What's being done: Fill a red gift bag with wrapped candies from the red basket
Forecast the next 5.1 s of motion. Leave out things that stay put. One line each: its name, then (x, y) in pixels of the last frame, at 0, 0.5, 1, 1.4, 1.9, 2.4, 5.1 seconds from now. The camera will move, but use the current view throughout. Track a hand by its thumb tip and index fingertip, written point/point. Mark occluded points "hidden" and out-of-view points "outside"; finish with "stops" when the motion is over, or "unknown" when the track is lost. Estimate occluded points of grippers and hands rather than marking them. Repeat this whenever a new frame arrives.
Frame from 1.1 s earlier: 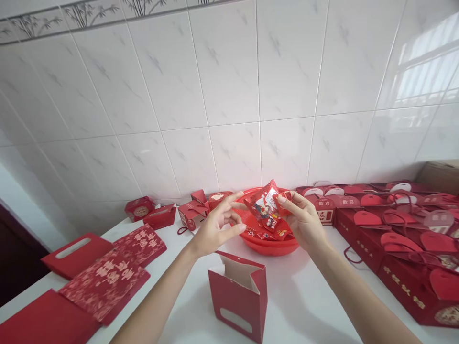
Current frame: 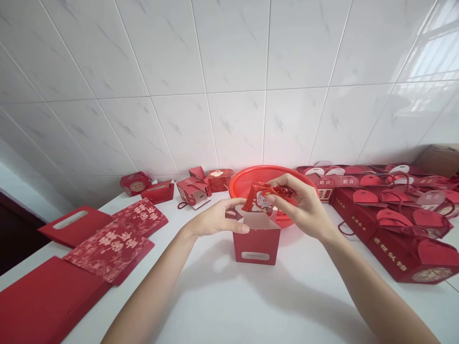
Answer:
red gift bag with window: (257, 239) (257, 239) (257, 240) (257, 240) (258, 237) (271, 254) hidden
handful of red wrapped candies: (263, 200) (262, 215) (255, 208) hidden hidden hidden hidden
left hand: (250, 231)/(255, 203) (249, 230)/(256, 206) (251, 232)/(259, 206) (251, 233)/(258, 205) (252, 228)/(257, 205) (256, 211)/(253, 204) (271, 217)/(259, 227)
right hand: (266, 196)/(269, 195) (264, 202)/(267, 206) (251, 209)/(255, 221) (255, 212)/(254, 216) (272, 219)/(268, 196) (280, 211)/(272, 204) (394, 204)/(396, 209)

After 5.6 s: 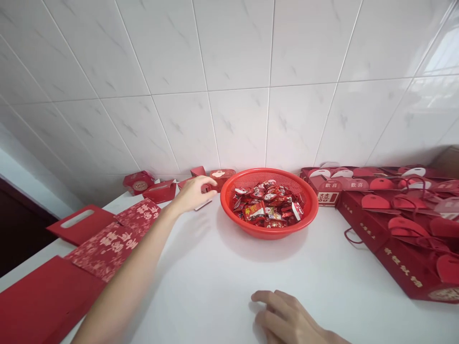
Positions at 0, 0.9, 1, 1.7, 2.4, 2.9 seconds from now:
small red gift box with cord handle: (196, 194) (211, 229) (249, 280) (253, 283) (252, 285) (260, 281)
left hand: (216, 192)/(217, 188) (204, 213)/(213, 199) (229, 250)/(246, 227) (222, 290)/(245, 246) (230, 280)/(243, 243) (241, 275)/(244, 246)
right hand: (270, 317)/(260, 326) (288, 269)/(277, 255) (287, 265)/(273, 233) (280, 265)/(281, 257) (283, 251)/(292, 252) (273, 278)/(305, 291)

